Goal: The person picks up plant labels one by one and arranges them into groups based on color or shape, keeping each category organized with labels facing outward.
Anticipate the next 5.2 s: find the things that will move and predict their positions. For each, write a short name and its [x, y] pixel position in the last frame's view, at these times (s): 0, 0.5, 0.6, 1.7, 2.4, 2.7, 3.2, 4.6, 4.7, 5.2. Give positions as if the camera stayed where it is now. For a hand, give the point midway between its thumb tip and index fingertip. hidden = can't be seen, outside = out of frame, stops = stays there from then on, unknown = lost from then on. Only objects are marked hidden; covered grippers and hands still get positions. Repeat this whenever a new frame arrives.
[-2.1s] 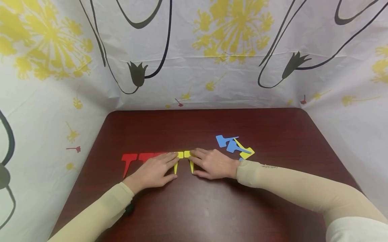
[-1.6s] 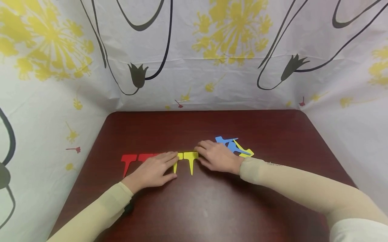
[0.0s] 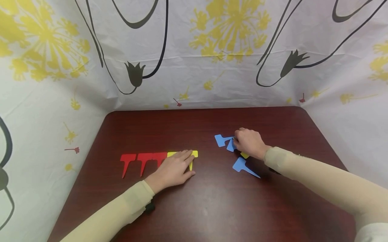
yellow T-shaped plant label: [244, 155] hidden hidden [236, 129] [216, 144] [211, 149] [207, 154] stops
right hand: [240, 142] [245, 138] [245, 136] [241, 128] [225, 149] [221, 157] [217, 166] [211, 163] [211, 162] [212, 158]

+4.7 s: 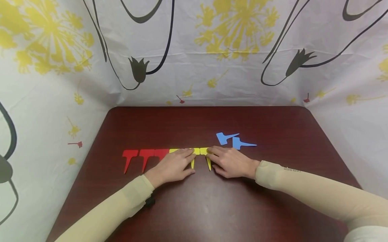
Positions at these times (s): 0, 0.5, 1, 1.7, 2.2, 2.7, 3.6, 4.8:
blue T-shaped plant label: [224, 138] [224, 138] [224, 138] [224, 138] [224, 135] [224, 133] [228, 131] [223, 145]
left hand: [199, 163] [199, 162] [205, 163] [215, 162] stops
right hand: [213, 161] [215, 156] [229, 139] [240, 135] [241, 136] [241, 135] [238, 132] [231, 153]

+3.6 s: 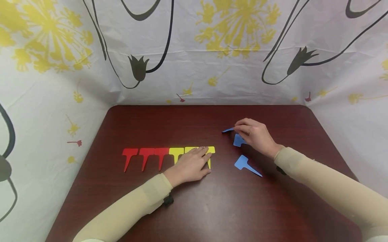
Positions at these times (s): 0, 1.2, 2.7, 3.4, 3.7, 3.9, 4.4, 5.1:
blue T-shaped plant label: [229, 130] [223, 144] [222, 150] stops
right hand: [239, 131] [232, 153] [228, 169] [228, 168] [231, 164] [235, 161] [248, 162] [255, 166]

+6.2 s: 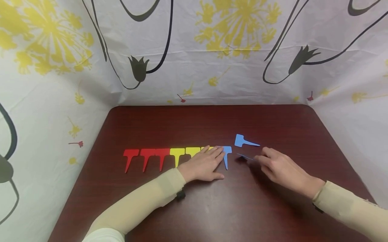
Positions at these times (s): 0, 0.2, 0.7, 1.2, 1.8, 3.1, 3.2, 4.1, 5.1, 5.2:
blue T-shaped plant label: [245, 157] [247, 155] [247, 153] [244, 150] [241, 150] [239, 151] stops
right hand: [261, 162] [261, 157] [261, 155] [256, 154] [251, 156] [246, 161] [246, 162] [248, 158] [259, 146] [258, 145]

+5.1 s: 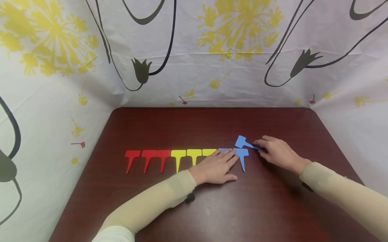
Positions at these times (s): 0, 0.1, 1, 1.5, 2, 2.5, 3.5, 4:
blue T-shaped plant label: [244, 143] [244, 143] [244, 139] [246, 136] [250, 138] [255, 146] [258, 151] [258, 153]
right hand: [260, 148] [259, 148] [262, 144] [262, 138] [265, 141] [269, 149] [268, 163] [265, 168]

